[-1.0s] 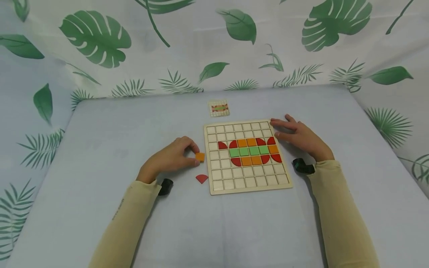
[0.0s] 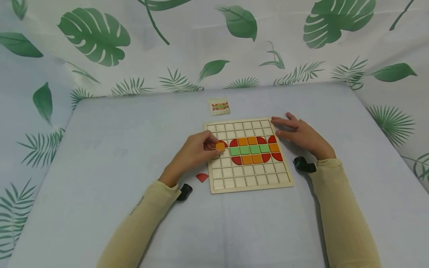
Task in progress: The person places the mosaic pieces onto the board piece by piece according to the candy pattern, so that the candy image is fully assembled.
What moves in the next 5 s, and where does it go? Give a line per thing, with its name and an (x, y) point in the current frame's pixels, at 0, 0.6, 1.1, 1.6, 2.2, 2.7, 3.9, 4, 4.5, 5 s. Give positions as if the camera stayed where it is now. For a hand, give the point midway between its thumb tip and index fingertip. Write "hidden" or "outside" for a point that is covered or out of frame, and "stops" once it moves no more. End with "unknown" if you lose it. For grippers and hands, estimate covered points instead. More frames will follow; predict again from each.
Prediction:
red quarter-circle mosaic tile: (202, 177) (202, 177) (202, 177) (202, 177) (202, 177) (203, 172) (204, 151) (203, 151) (205, 151) (209, 151)
left hand: (227, 149) (231, 152) (231, 153) (228, 149) (209, 171) (210, 174) (209, 152) (209, 150) (210, 151) (214, 148)

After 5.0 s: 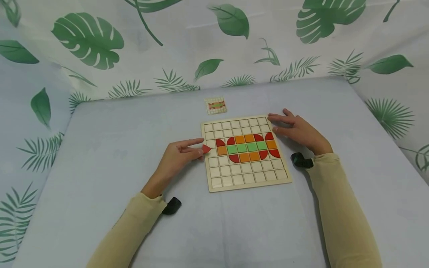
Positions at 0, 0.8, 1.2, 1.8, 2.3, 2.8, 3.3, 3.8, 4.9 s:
red quarter-circle mosaic tile: (206, 150) (218, 155) (221, 160) stops
left hand: (210, 147) (223, 155) (226, 158) (226, 164) (227, 162) (231, 160) (228, 159) (210, 141) (220, 137)

